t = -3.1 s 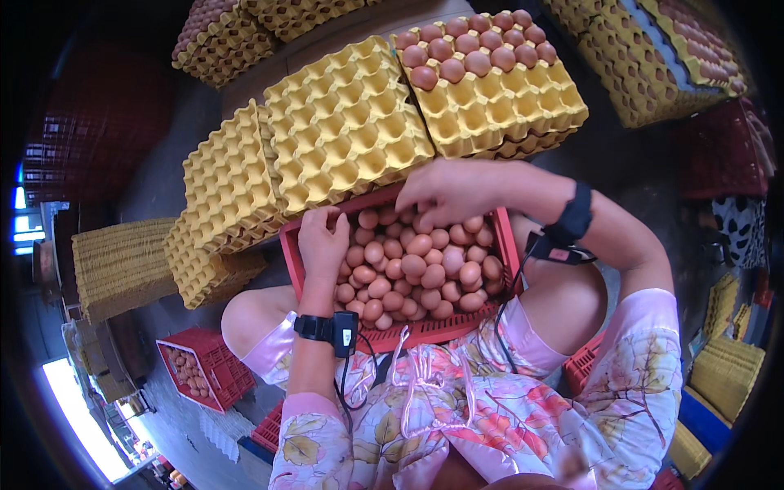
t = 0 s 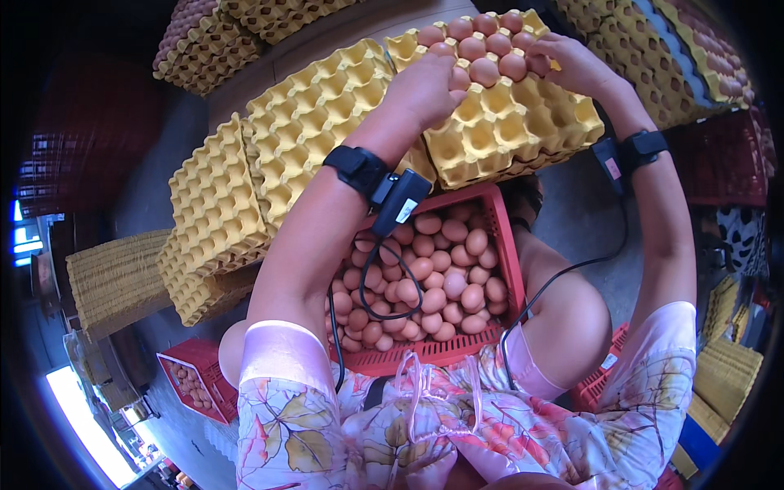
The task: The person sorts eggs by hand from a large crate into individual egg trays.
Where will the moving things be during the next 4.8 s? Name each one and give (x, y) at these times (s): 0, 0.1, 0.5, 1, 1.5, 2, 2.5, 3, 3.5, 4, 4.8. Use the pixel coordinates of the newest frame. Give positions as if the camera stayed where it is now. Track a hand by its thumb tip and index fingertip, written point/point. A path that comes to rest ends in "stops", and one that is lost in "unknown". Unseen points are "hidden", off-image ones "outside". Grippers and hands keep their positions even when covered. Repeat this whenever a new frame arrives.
handful of brown eggs: (448, 69) (449, 68) (434, 51) (426, 35) (416, 38) (386, 205) (367, 342) hidden hidden hidden hidden
handful of brown eggs: (534, 54) (533, 54) (533, 36) (528, 22) (505, 29) (478, 240) (394, 326) hidden hidden hidden hidden
handful of brown eggs: (478, 61) (478, 61) (478, 61) (478, 61) (478, 61) (478, 61) (478, 61) (478, 61) (475, 36) hidden hidden
handful of brown eggs: (506, 56) (506, 56) (506, 56) (506, 56) (506, 56) (506, 56) (506, 56) (506, 56) (512, 64) (491, 41) hidden
left hand: (459, 92)/(450, 61) (461, 91)/(452, 64) (448, 52)/(428, 48) (434, 35)/(414, 31) (425, 13)/(422, 9) (434, 63)/(421, 43) (366, 354)/(371, 338) (381, 268)/(385, 251) (493, 73)/(493, 61) (475, 56)/(458, 43) (465, 93)/(454, 68)
right hand: (543, 69)/(521, 46) (543, 70)/(520, 44) (525, 26)/(527, 25) (539, 21)/(527, 8) (514, 25)/(510, 18) (497, 248)/(468, 223) (434, 314)/(418, 307) (407, 244)/(392, 235) (519, 79)/(499, 46) (498, 45)/(491, 36) unknown

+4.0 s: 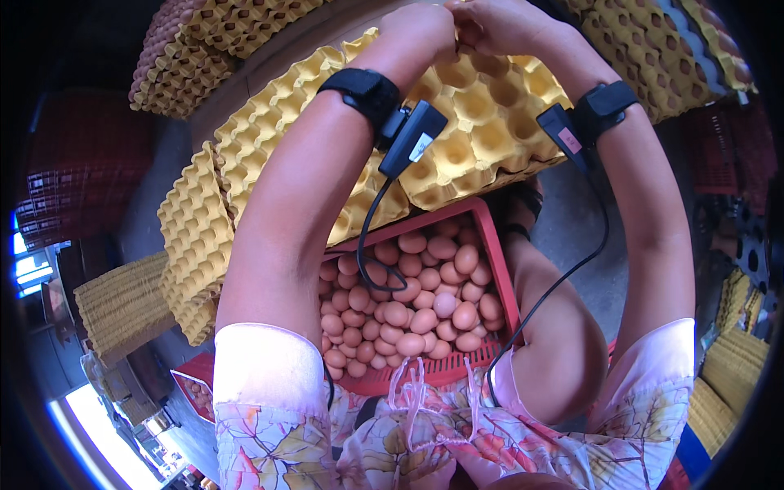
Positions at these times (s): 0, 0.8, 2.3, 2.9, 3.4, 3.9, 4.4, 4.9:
yellow egg tray: (472, 104) (472, 104) (472, 104) (472, 104) (462, 83) (229, 130) (248, 162) (256, 183)
yellow egg tray: (294, 141) (294, 141) (294, 141) (294, 141) (294, 141) (294, 141) (294, 141) (299, 157)
left hand: (449, 48)/(429, 35) (427, 104)/(415, 72) (249, 319)/(245, 293) (206, 319)/(211, 304) (229, 328)/(237, 315) (307, 351)/(316, 337) (338, 367)/(340, 346) (341, 385)/(341, 360)

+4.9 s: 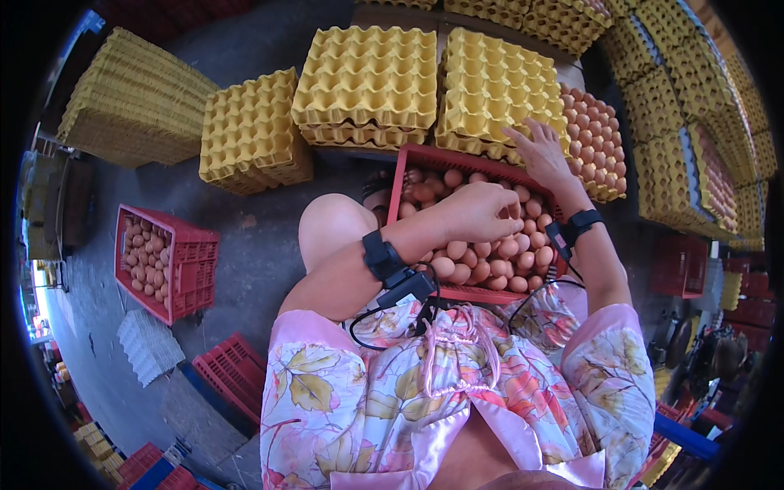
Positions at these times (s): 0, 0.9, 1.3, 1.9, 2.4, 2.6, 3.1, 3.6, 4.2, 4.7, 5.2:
yellow egg tray: (502, 88) (384, 33) (362, 56) (367, 61) (361, 67) (340, 44) (242, 120) stops
yellow egg tray: (501, 98) (384, 46) (363, 65) (369, 69) (362, 76) (343, 51) (245, 126) stops
yellow egg tray: (366, 77) (366, 77) (366, 77) (366, 77) (357, 87) (337, 63) (246, 133) stops
left hand: (516, 228)/(511, 216) (522, 221)/(515, 211) (528, 226)/(522, 216) (523, 219)/(517, 210) (524, 206)/(518, 199) (521, 172)/(514, 164) (425, 103)/(414, 94) (395, 108)/(383, 101) (384, 102)/(377, 101) (401, 94)/(401, 93) (466, 192)/(459, 182)
right hand: (523, 147)/(505, 125) (480, 51)/(441, 30) (429, 77)/(439, 75) (442, 66)/(442, 75) (429, 73)/(427, 83) (412, 49)/(406, 57) (277, 110)/(296, 101) (290, 157)/(261, 154) (295, 154)/(268, 152) (451, 201)/(451, 192) (542, 216)/(547, 206)

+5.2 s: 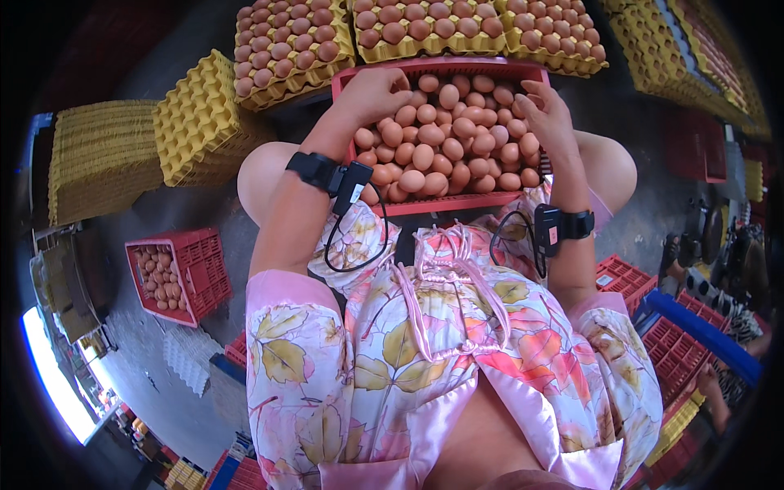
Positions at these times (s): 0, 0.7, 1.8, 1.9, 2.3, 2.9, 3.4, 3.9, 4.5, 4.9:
left hand: (412, 96)/(403, 89) (428, 133)/(427, 114) (438, 172)/(435, 148) (440, 173)/(436, 147) (441, 165)/(436, 148) (441, 134)/(439, 120) (453, 152)/(444, 126) (423, 123)/(415, 107) (437, 151)/(416, 131) (431, 161)/(419, 148)
right hand: (511, 99)/(516, 88) (451, 127)/(450, 115) (496, 131)/(509, 121) (497, 129)/(509, 119) (499, 131)/(510, 118) (504, 106)/(506, 87) (497, 100)/(502, 81) (466, 150)/(468, 140) (475, 153)/(476, 142) (521, 91)/(543, 79)

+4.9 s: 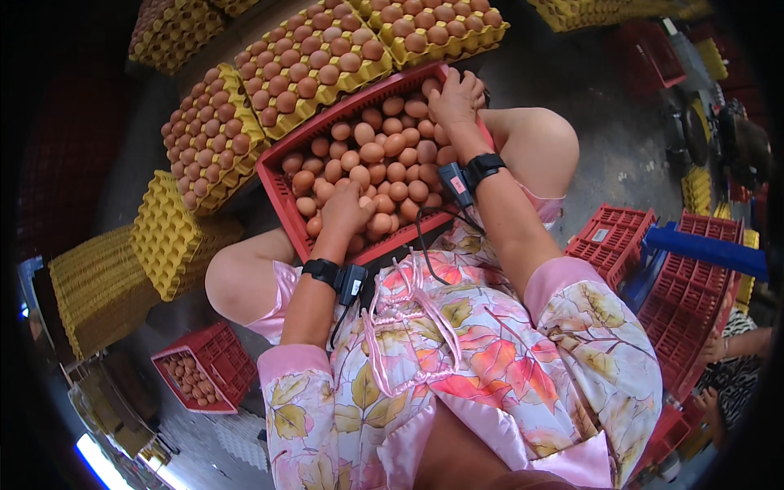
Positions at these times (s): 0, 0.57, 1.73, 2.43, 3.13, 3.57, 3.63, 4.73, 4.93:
red plastic crate of eggs: (374, 165) (374, 165) (370, 177) (369, 167) (380, 155) (336, 209) (327, 219) (310, 244) (303, 240)
left hand: (374, 202)/(360, 194) (361, 193)/(342, 186) (328, 210)/(294, 226) (365, 208)/(362, 217) (390, 199)/(377, 200) (358, 243)/(349, 253) (352, 251)/(344, 265) (365, 251)/(356, 262) (370, 240)/(356, 253)
right hand: (432, 95)/(450, 73) (441, 106)/(466, 93) (430, 104)/(458, 94) (421, 89)/(435, 95) (459, 92)/(450, 81) (385, 118)/(384, 117) (372, 130)/(370, 128) (345, 168)/(343, 169) (339, 161)/(339, 169)

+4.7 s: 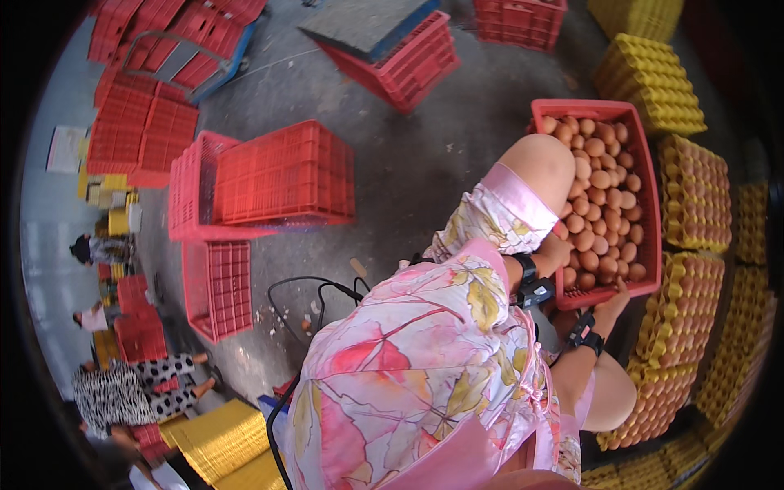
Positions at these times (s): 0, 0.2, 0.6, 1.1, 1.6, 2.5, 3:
red plastic crate of eggs: (595, 202) (600, 197) (597, 191) (564, 117) (542, 98) (501, 94) (516, 92)
left hand: (568, 251)/(560, 232) (565, 256)/(558, 230) (564, 241)/(560, 219) (574, 192)/(569, 144) (477, 99)/(461, 76) (404, 91)/(397, 83) (292, 203)/(274, 215)
right hand: (619, 275)/(615, 268) (630, 278)/(620, 268) (632, 263)/(626, 255) (590, 171)/(582, 169) (573, 186)/(565, 183) (549, 194)/(541, 189) (579, 218)/(575, 220)

